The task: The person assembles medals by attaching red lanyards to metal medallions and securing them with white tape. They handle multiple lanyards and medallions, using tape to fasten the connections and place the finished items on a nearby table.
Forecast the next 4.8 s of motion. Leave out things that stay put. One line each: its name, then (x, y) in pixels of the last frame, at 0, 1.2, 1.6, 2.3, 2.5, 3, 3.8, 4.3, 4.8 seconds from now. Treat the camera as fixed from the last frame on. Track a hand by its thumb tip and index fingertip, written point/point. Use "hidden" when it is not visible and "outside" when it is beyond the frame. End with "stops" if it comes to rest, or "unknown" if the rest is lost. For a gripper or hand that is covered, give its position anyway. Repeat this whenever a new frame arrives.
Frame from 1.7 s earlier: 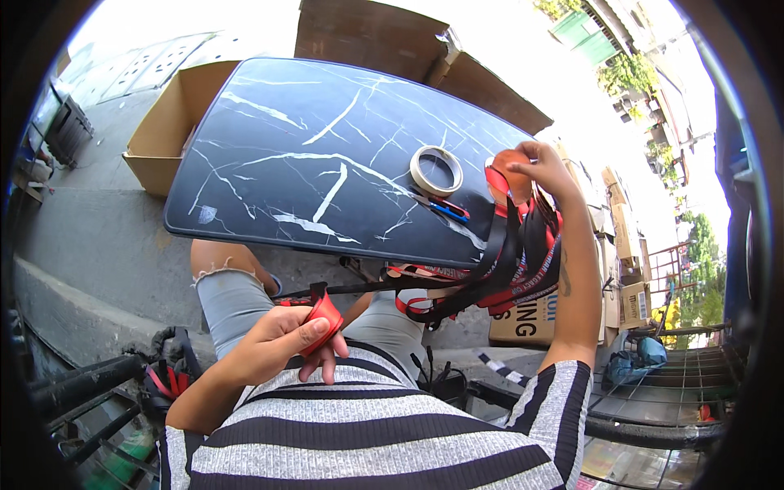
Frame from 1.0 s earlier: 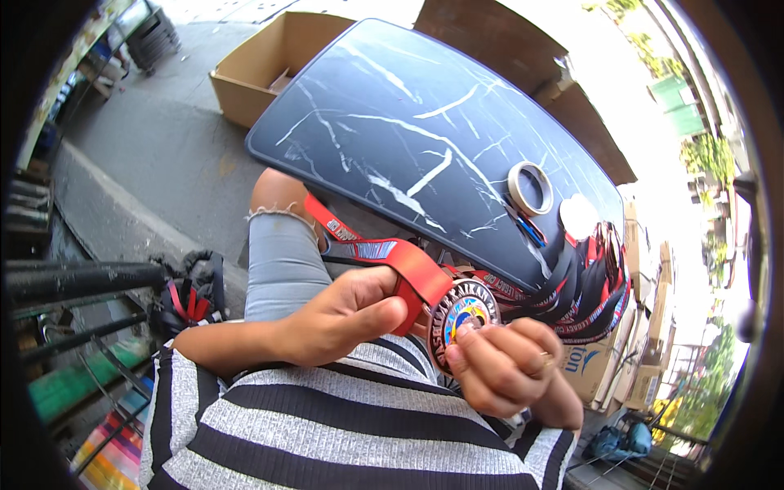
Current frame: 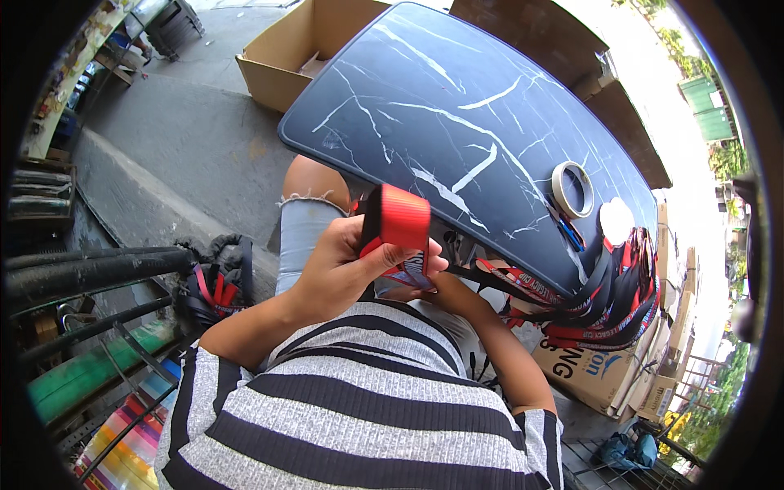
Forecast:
bunch of medals with red and black lanyards: (382, 243) (393, 225) (402, 240) (420, 272) (424, 258) (435, 256) (455, 285) (434, 296) (428, 299)
round medal with red and black lanyard: (402, 220) (540, 294) (578, 299) (441, 223) (449, 237) (459, 268) hidden hidden hidden
round medal with red and black lanyard: (616, 222) (616, 222) (616, 222) (616, 222) (616, 222) (616, 222) (614, 222) (602, 204) (450, 295)
left hand: (408, 252)/(429, 245) (420, 307)/(421, 228) (408, 267)/(404, 223) (445, 291)/(449, 262) (443, 290)/(455, 264) (432, 292)/(445, 275) (447, 283)/(440, 316) (428, 280)/(426, 316) (396, 240)/(427, 299)
right hand: (420, 294)/(415, 287) (545, 323)/(520, 298) (553, 362)/(584, 324) (481, 284)/(476, 238) (478, 292)/(470, 259) (487, 281)/(470, 274) (609, 225)/(621, 218) (616, 215)/(629, 209) (524, 315)/(539, 304)

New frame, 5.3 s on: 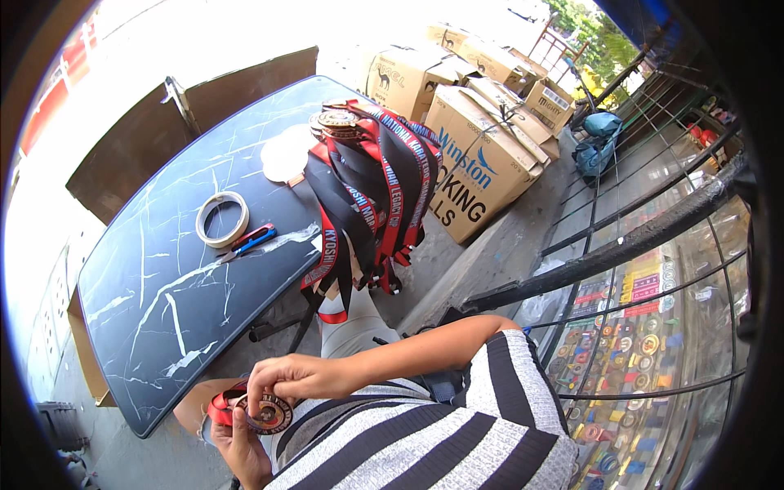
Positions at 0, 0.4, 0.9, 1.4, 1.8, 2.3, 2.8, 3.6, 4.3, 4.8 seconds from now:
bunch of medals with red and black lanyards: (225, 409) (198, 416) (205, 422) (231, 406) (240, 413) (249, 413) (259, 405) (222, 410) (208, 413) (219, 405)
round medal with red and black lanyard: (266, 413) (225, 416) (195, 423) (223, 418) (234, 407) (213, 403) hidden hidden hidden hidden
round medal with red and black lanyard: (285, 158) (285, 158) (285, 158) (285, 158) (285, 158) (285, 158) (288, 163) (253, 431) (242, 392) (238, 404)
left hand: (232, 410)/(232, 397) (187, 423)/(200, 405) (207, 416)/(225, 398) (231, 406)/(236, 376) (257, 420)/(258, 399) (245, 421)/(275, 422) (246, 421)/(277, 418) (220, 417)/(222, 401) (215, 414)/(213, 406) (231, 411)/(224, 400)
right hand: (270, 402)/(258, 412) (297, 376)/(282, 370) (293, 410)/(284, 402) (274, 388)/(272, 391) (266, 361)/(274, 365) (241, 364)/(242, 356) (289, 184)/(308, 145) (282, 453)/(256, 435) (313, 347)/(309, 341) (270, 413)/(267, 413)

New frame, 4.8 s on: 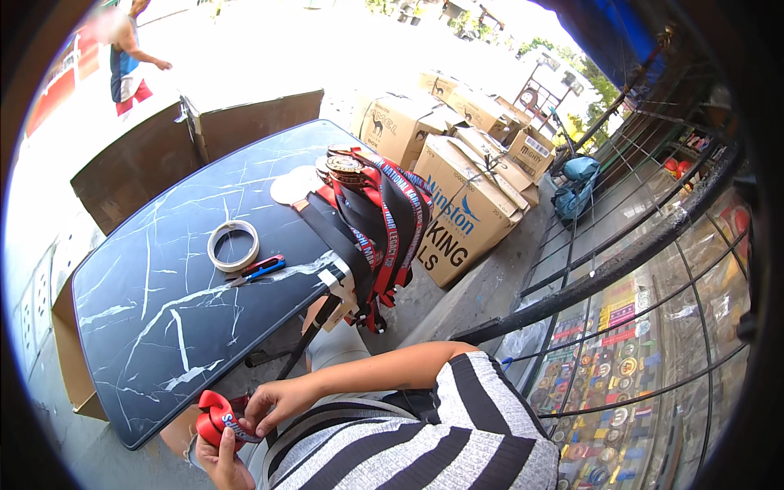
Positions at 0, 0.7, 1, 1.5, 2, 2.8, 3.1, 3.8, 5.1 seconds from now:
bunch of medals with red and black lanyards: (217, 423) (229, 422) (224, 424) (229, 431) (232, 429) (234, 418) (235, 413) (239, 427) (214, 425)
round medal with red and black lanyard: (235, 424) (238, 405) (227, 407) (239, 416) (255, 445) (253, 464) (236, 444) hidden hidden
round medal with red and black lanyard: (289, 189) (289, 189) (289, 189) (289, 189) (289, 189) (289, 189) (289, 189) (285, 188) (270, 417)
left hand: (230, 429)/(222, 418) (260, 422)/(239, 407) (256, 424)/(234, 410) (264, 435)/(245, 424) (264, 446)/(246, 414) outside/(251, 402) outside/(259, 400) (223, 429)/(248, 438) (233, 419)/(225, 407)
right hand: (265, 435)/(261, 435) (295, 417)/(281, 418) (268, 410)/(257, 408) (254, 418)/(227, 411) (287, 434)/(248, 458) (262, 449)/(220, 456) (244, 426)/(209, 432) (280, 202)/(291, 171) (289, 411)/(272, 393)

